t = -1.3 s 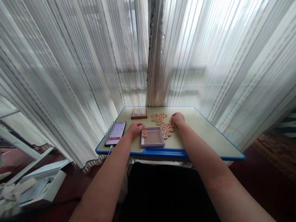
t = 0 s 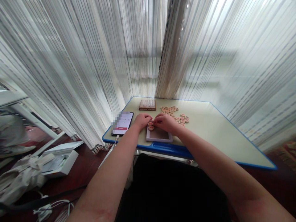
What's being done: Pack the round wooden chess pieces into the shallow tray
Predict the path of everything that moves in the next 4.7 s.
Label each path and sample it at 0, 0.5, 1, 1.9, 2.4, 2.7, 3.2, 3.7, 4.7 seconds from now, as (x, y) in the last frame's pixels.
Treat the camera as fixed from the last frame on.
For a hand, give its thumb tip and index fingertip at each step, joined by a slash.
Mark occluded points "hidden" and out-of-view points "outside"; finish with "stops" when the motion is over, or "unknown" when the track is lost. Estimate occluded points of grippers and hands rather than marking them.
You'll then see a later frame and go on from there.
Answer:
right hand: (154, 123)/(152, 123) (155, 122)/(153, 123) (152, 123)/(150, 124) (154, 126)/(153, 125) (152, 128)/(151, 128) (153, 128)/(151, 128) (175, 111)/(174, 114) (184, 113)/(183, 115) (185, 121)/(182, 121)

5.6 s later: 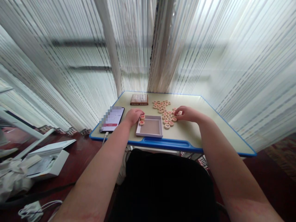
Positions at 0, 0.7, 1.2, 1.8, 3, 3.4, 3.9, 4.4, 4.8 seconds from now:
shallow square tray: (149, 126) (152, 125) (152, 125) (152, 125) (154, 126) (158, 125) stops
left hand: (141, 113)/(144, 115) (139, 105)/(140, 108) (146, 102)/(147, 105) (155, 110)/(155, 110) (160, 115)/(158, 117) stops
right hand: (176, 117)/(174, 115) (174, 118)/(172, 117) (172, 116)/(171, 116) (169, 114)/(167, 114) (173, 111)/(170, 111) (169, 112)/(167, 112) (178, 109)/(174, 109) (180, 110)/(176, 109) (177, 110)/(175, 109)

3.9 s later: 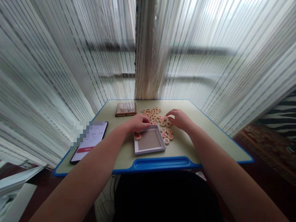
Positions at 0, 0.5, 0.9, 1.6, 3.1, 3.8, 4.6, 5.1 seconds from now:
round wooden chess piece: hidden (172, 118) (170, 118) (168, 120) (167, 123) (149, 129) (136, 138) (138, 138)
left hand: (151, 125)/(150, 127) (151, 126)/(150, 127) (152, 126)/(150, 127) (152, 126)/(150, 128) (152, 126)/(150, 127) (152, 126)/(152, 127) (143, 129)/(140, 129) (144, 128)/(140, 129)
right hand: (169, 117)/(165, 117) (172, 118)/(167, 116) (168, 117)/(166, 116) (164, 119)/(164, 117) (165, 118)/(165, 118) (152, 127)/(153, 125) (144, 135)/(140, 134) (143, 138)/(140, 137)

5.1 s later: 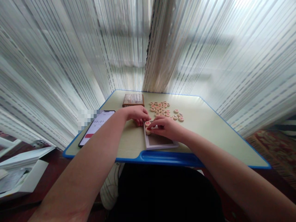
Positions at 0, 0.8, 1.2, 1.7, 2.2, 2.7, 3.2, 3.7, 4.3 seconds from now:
shallow square tray: (160, 136) (159, 136) (159, 135) (159, 135) (161, 135) (162, 128) stops
round wooden chess piece: (148, 129) (152, 124) stops
round wooden chess piece: hidden (175, 112) (175, 112) (176, 110) (164, 126) (163, 121) (161, 129) (157, 132) (154, 130)
left hand: (152, 121)/(147, 121) (154, 119)/(150, 120) (155, 120)/(152, 120) (155, 119)/(152, 121) (155, 117)/(152, 120) (156, 116)/(153, 116) stops
right hand: (151, 131)/(147, 129) (183, 109)/(180, 107) (174, 110)/(175, 111) (175, 109)/(175, 108) (164, 126)/(162, 125) (162, 120)/(160, 119) (161, 126)/(159, 125) (162, 130)/(158, 130) (156, 130)/(155, 130)

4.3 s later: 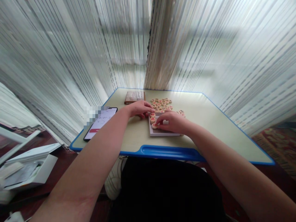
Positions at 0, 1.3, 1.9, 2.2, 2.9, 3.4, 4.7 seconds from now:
round wooden chess piece: hidden hidden (182, 115) (182, 115) (175, 111) (155, 121) (153, 125)
right hand: (157, 126)/(156, 126) (155, 127)/(156, 126) (188, 106)/(185, 107) (184, 111)/(184, 114) (172, 114)/(172, 111) (156, 124)/(154, 121) (154, 128)/(157, 126)

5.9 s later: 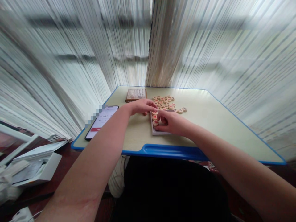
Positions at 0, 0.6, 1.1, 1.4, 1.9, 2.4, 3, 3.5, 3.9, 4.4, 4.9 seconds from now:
round wooden chess piece: hidden hidden hidden hidden (172, 107) (173, 107) (166, 114) (164, 121) (163, 128) (159, 129) (156, 130)
left hand: (158, 112)/(158, 111) (160, 109)/(157, 110) (162, 107)/(159, 109) (161, 105)/(158, 108) (157, 104)/(156, 106) stops
right hand: (157, 127)/(159, 122) (162, 112)/(167, 114) (174, 105)/(171, 106) (172, 106)/(172, 106) (171, 106)/(170, 107) (171, 107)/(172, 106) (164, 116)/(162, 115) (166, 121)/(163, 121) (166, 126)/(163, 125) (163, 130)/(162, 128) (160, 131)/(162, 128)

